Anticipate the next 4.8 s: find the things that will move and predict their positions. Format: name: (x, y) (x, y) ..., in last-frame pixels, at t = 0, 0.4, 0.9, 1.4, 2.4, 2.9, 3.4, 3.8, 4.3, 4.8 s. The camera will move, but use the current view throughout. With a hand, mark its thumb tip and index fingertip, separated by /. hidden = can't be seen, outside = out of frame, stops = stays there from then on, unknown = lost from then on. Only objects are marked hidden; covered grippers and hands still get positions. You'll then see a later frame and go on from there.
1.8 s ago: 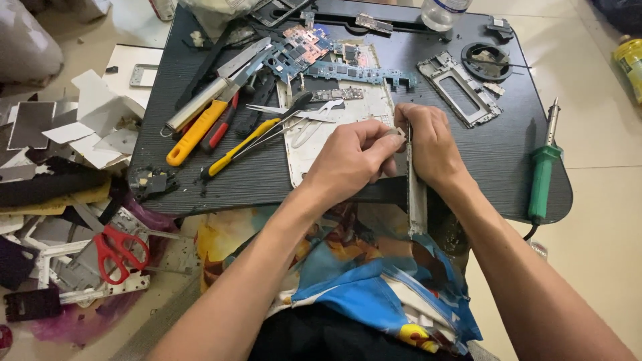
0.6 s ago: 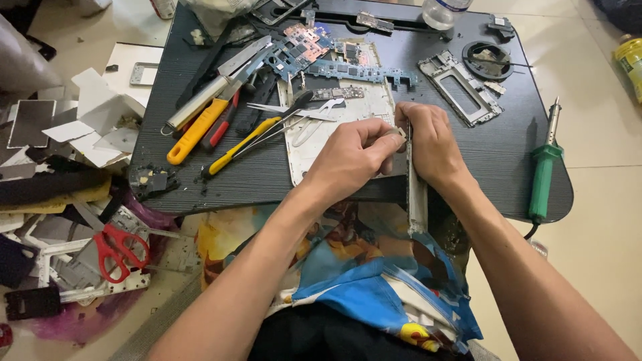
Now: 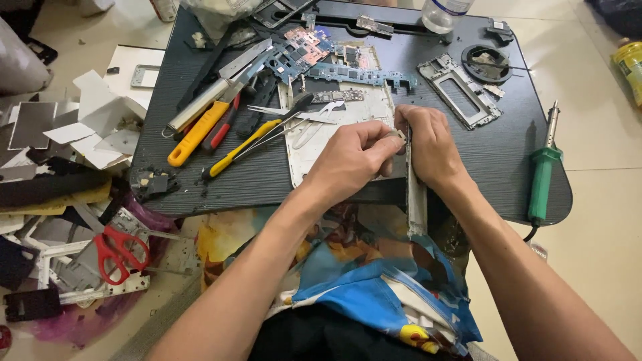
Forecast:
thin gray metal plate: (414, 183) (414, 183) (414, 182) (415, 181) (420, 170) (433, 105) (423, 109) (421, 115) stops
small silver metal piece: (398, 134) (397, 135) (397, 132) (398, 131) (367, 127) hidden hidden hidden hidden hidden
left hand: (395, 142)/(399, 157) (396, 142)/(398, 157) (394, 139)/(399, 155) (396, 139)/(399, 154) (389, 137)/(382, 136) (375, 118)/(374, 130) (389, 141)/(396, 146) (381, 147)/(387, 158) (383, 144)/(391, 154) (381, 141)/(389, 148)
right hand: (412, 112)/(399, 127) (412, 114)/(398, 124) (412, 117)/(397, 121) (413, 114)/(397, 120) (429, 88)/(423, 87) (418, 91)/(427, 102) (447, 84)/(441, 94) (452, 90)/(442, 97) (446, 93)/(436, 100) (447, 94)/(437, 100)

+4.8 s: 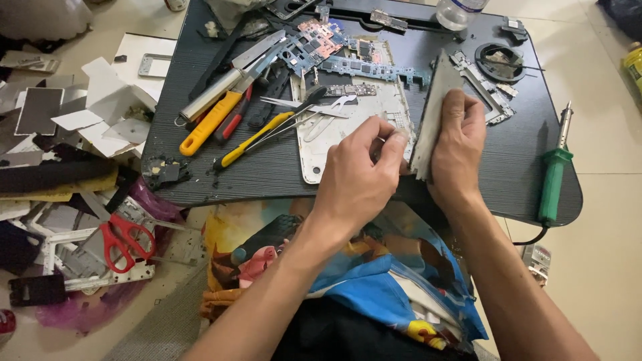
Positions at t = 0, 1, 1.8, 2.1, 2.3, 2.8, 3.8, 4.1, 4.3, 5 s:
thin gray metal plate: (433, 115) (431, 120) (430, 120) (428, 121) (427, 123) (425, 125) (399, 135) (411, 104) (435, 106) (422, 129)
left hand: (399, 138)/(404, 146) (401, 127)/(406, 138) (403, 126)/(403, 140) (400, 125)/(400, 139) (398, 128)/(397, 141) (403, 138)/(405, 148) (387, 123)/(385, 127) (364, 96)/(368, 102) (382, 104)/(390, 112) (380, 112)/(381, 118)
right hand: (464, 93)/(451, 99) (461, 94)/(448, 102) (448, 100)/(441, 101) (451, 96)/(447, 100) (451, 96)/(449, 99) (449, 97)/(445, 100) (414, 105)/(396, 97) (448, 134)/(448, 51) (398, 129)/(459, 43) (444, 53)/(456, 66)

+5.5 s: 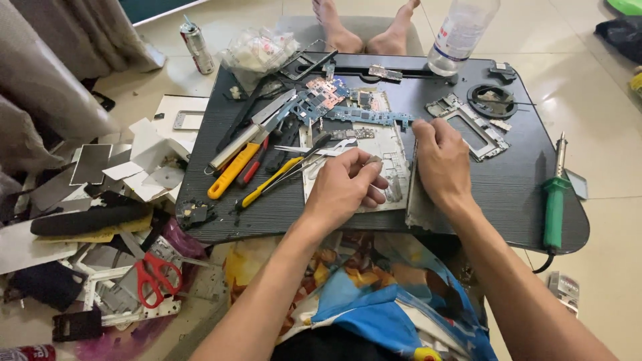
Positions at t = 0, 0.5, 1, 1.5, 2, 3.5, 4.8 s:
thin gray metal plate: (417, 189) (419, 186) (409, 199) (410, 201) (406, 197) (408, 209) (408, 207)
small silver metal piece: (374, 159) (375, 162) (378, 163) (385, 166) (389, 169) (388, 165) (391, 170)
left hand: (377, 166)/(382, 173) (377, 169)/(382, 174) (379, 170)/(382, 167) (383, 172)/(386, 176) (385, 176)/(385, 173) (384, 164)/(391, 171) (387, 175)/(396, 181)
right hand: (420, 120)/(419, 147) (419, 110)/(420, 152) (410, 123)/(411, 170) (411, 121)/(408, 170) (414, 118)/(406, 153) (408, 143)/(402, 166) (412, 141)/(402, 166)

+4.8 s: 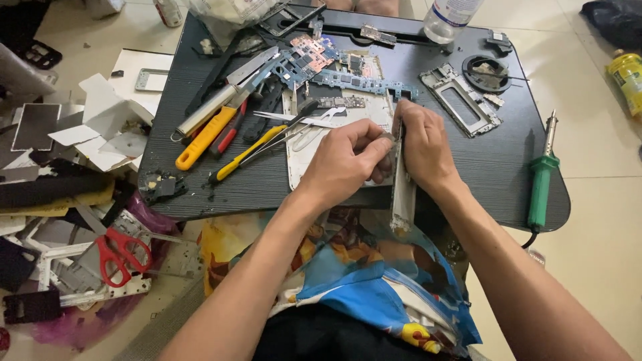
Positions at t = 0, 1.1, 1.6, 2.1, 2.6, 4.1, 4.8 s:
right hand: (410, 107)/(397, 135) (403, 110)/(390, 122) (401, 110)/(395, 133) (409, 103)/(395, 129) (404, 113)/(399, 136) (382, 114)/(392, 138) (381, 114)/(392, 138)

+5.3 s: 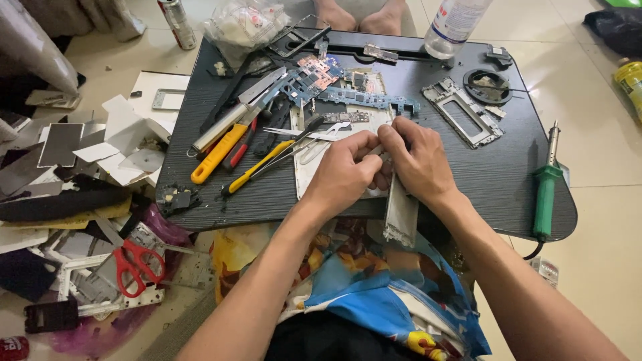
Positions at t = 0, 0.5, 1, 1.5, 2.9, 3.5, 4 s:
left hand: (375, 161)/(393, 157) (375, 163)/(392, 159) (373, 158)/(384, 139) (379, 156)/(385, 140) (377, 156)/(389, 146) stops
right hand: (382, 128)/(392, 153) (384, 129)/(389, 153) (376, 132)/(389, 153) (376, 132)/(388, 150) (378, 132)/(397, 145) (377, 131)/(397, 135) (377, 133)/(396, 132)

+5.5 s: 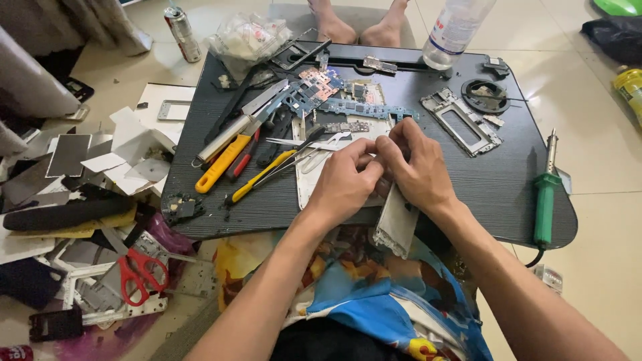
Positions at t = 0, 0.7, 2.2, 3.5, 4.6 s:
right hand: (380, 139)/(389, 148) (402, 143)/(387, 149) (402, 140)/(391, 140) (408, 123)/(409, 133) (406, 124)/(403, 171)

